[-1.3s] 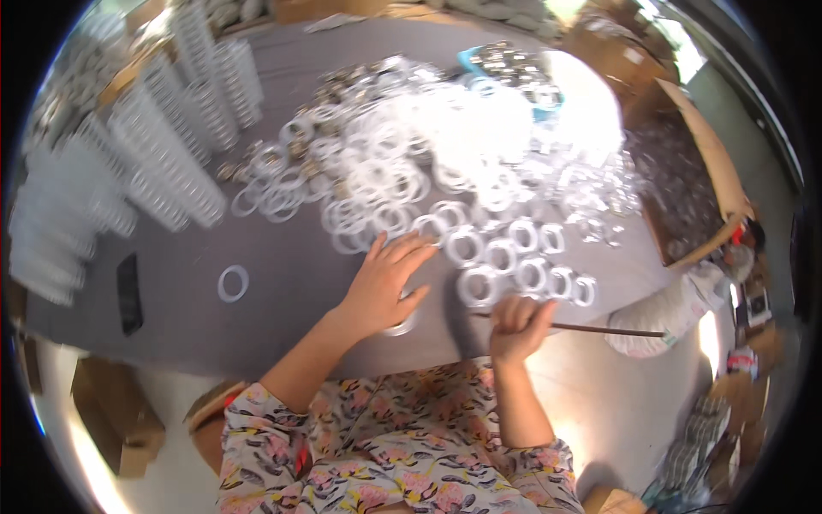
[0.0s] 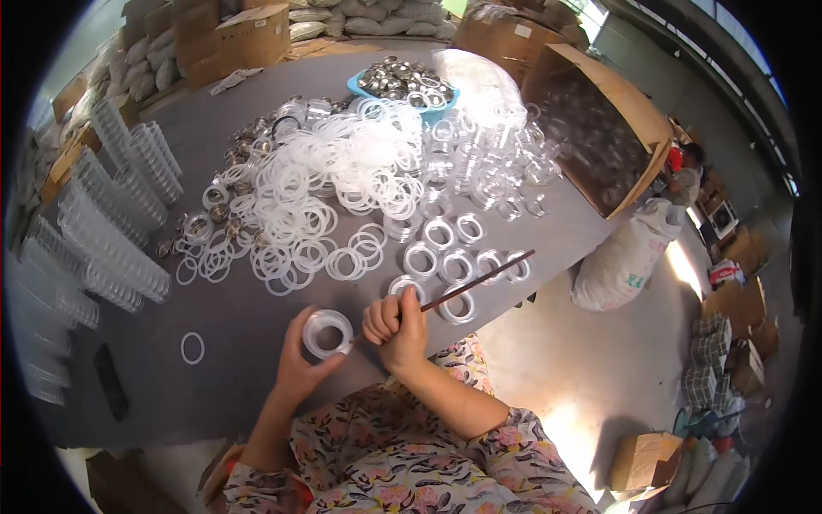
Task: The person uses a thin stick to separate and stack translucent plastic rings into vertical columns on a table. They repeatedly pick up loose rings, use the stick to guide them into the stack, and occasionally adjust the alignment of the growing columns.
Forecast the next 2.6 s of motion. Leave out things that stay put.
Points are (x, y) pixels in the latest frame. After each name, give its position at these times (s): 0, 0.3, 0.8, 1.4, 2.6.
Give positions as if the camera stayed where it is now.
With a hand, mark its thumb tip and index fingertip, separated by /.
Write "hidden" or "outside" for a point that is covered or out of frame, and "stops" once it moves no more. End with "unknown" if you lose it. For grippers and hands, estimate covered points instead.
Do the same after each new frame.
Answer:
thin dark brown stick: (447, 296) (410, 298) (406, 286) (410, 284) (385, 342)
short stack of translucent plastic rings: (327, 334) (343, 346) (348, 344) (347, 342) (341, 336)
left hand: (341, 362)/(314, 315) (365, 369)/(331, 319) (364, 365)/(328, 318) (365, 364)/(332, 316) (360, 365)/(322, 314)
right hand: (415, 286)/(397, 330) (388, 288)/(381, 334) (371, 287)/(384, 329) (373, 284)/(383, 329) (368, 353)/(362, 346)

